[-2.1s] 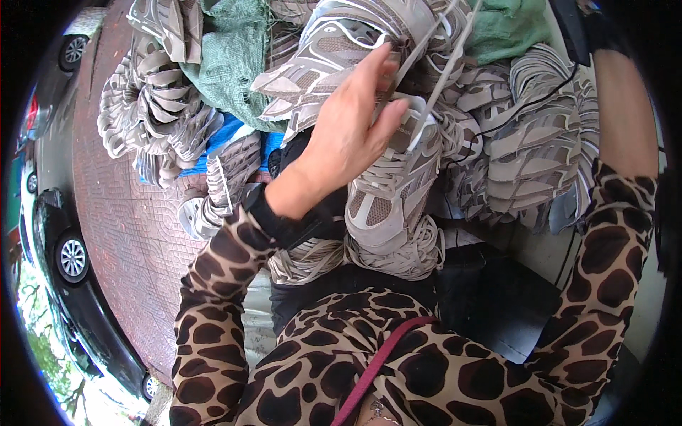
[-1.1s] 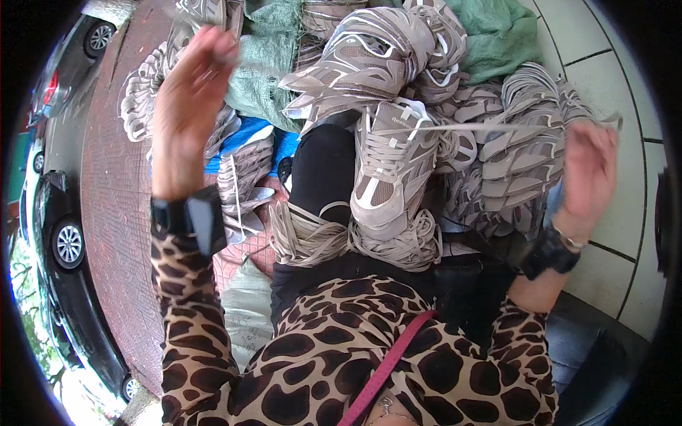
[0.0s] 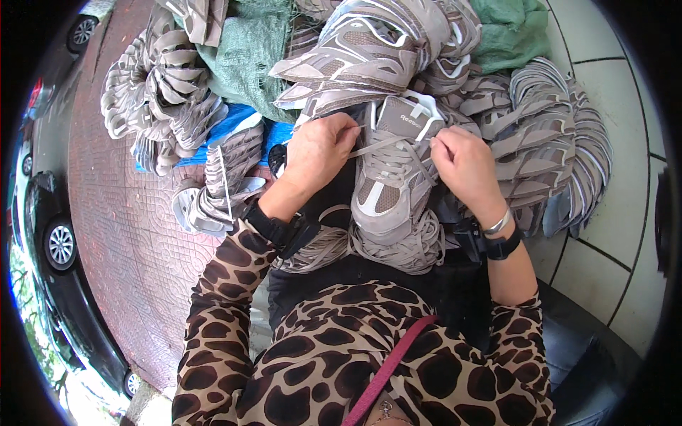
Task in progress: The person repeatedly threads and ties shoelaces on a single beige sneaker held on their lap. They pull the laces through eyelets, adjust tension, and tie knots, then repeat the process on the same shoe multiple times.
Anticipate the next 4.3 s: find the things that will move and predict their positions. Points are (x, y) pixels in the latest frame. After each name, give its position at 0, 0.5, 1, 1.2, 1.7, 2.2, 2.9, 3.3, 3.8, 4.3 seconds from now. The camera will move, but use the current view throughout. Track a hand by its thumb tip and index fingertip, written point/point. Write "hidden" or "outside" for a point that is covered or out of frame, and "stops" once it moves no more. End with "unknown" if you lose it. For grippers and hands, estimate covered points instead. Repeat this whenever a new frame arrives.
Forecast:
left hand: (356, 130)/(351, 129) (369, 129)/(363, 128) (360, 129)/(379, 111) (361, 134)/(369, 120) (378, 113)/(375, 108) (445, 31)/(432, 29) (461, 28)/(461, 41) (368, 127)/(375, 117) (375, 146)/(380, 136) (374, 129)/(368, 125)
right hand: (435, 144)/(442, 150) (435, 141)/(440, 119) (439, 155)/(439, 144) (434, 149)/(436, 145) (476, 52)/(468, 53) (441, 45)/(424, 51) unknown

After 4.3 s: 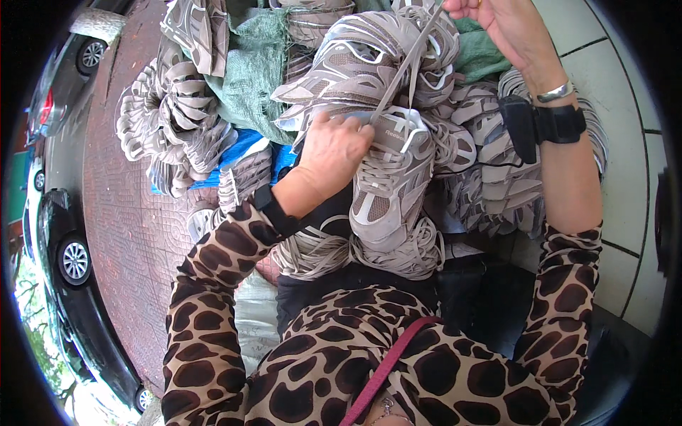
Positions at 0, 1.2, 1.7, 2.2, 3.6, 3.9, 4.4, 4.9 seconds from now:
left hand: (364, 146)/(359, 142) (388, 27)/(395, 49) (219, 141)/(223, 126) (317, 145)/(325, 146) (356, 142)/(364, 135) (382, 116)/(380, 113) (351, 81)/(346, 64) (357, 158)/(354, 145)
right hand: outside (385, 83)/(369, 81) (559, 157)/(546, 141) (430, 153)/(422, 126) (416, 149)/(421, 148) (465, 96)/(459, 96) (449, 121)/(452, 100) (400, 163)/(402, 161)

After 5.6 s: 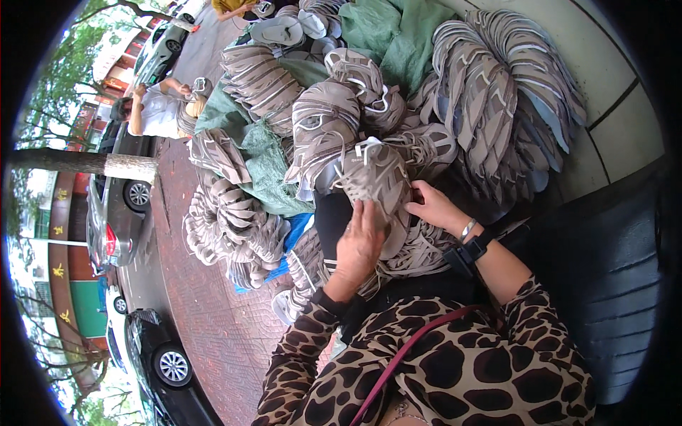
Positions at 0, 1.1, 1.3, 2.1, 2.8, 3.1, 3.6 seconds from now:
beige sneaker upper: (378, 186) (351, 139) (350, 137) (335, 138) (322, 134) (335, 137) (329, 147)
beige sneaker upper: hidden (376, 198) (366, 199) (366, 183) (382, 186) (384, 193) (379, 195)
left hand: (377, 229)/(367, 200) (317, 159)/(313, 151) (319, 151)/(314, 146) (314, 127)/(306, 127) (286, 118)/(276, 119) (304, 135)/(288, 112) (385, 250)/(370, 215)
right hand: (404, 205)/(410, 189) (396, 192)/(391, 190) (376, 212)/(376, 212) (365, 229)/(346, 212) (394, 247)/(377, 238) (417, 245)/(397, 241) (355, 134)/(338, 115)

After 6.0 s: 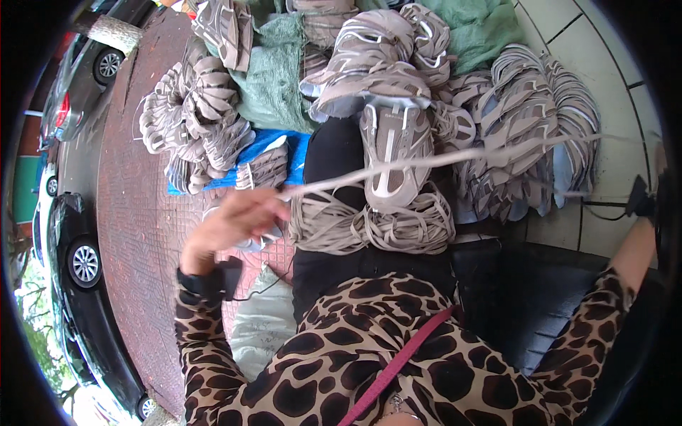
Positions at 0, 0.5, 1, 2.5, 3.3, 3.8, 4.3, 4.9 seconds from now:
beige shoelace: (416, 163) (424, 214) (402, 202) (392, 166) (388, 159) (398, 162) (386, 163) (392, 163)
left hand: (276, 205)/(284, 220) (390, 221)/(381, 227) (395, 205)/(385, 191) (381, 170)/(381, 159) (267, 152)/(270, 149) (95, 299)/(97, 309) (136, 204)/(137, 198) (370, 170)/(367, 168)

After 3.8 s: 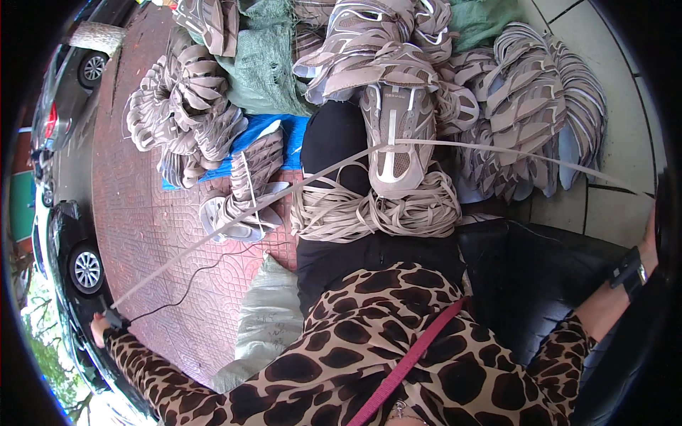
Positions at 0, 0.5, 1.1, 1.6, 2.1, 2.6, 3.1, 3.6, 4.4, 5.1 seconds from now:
left hand: (91, 307)/(94, 317) (123, 202)/(124, 195) (376, 151)/(372, 149) stops

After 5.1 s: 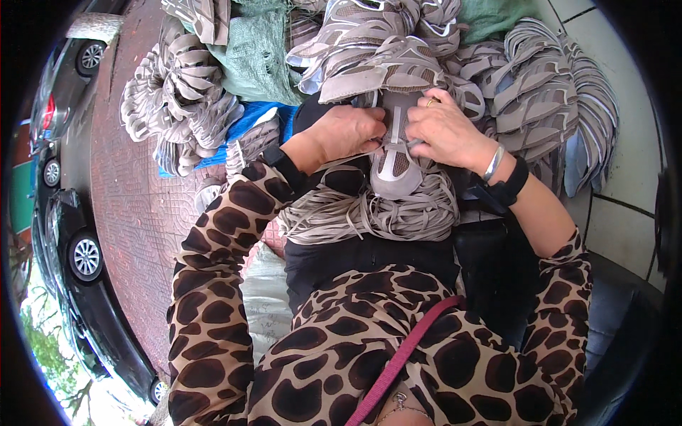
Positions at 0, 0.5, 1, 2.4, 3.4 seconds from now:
left hand: (374, 147)/(371, 138) (374, 146)/(375, 138) (384, 135)/(375, 136) (397, 116)/(388, 112) (392, 117)/(384, 113)
right hand: (419, 149)/(421, 140) (417, 148)/(419, 142) (417, 141)/(423, 139) (411, 140)/(413, 133) (406, 131)/(409, 132)

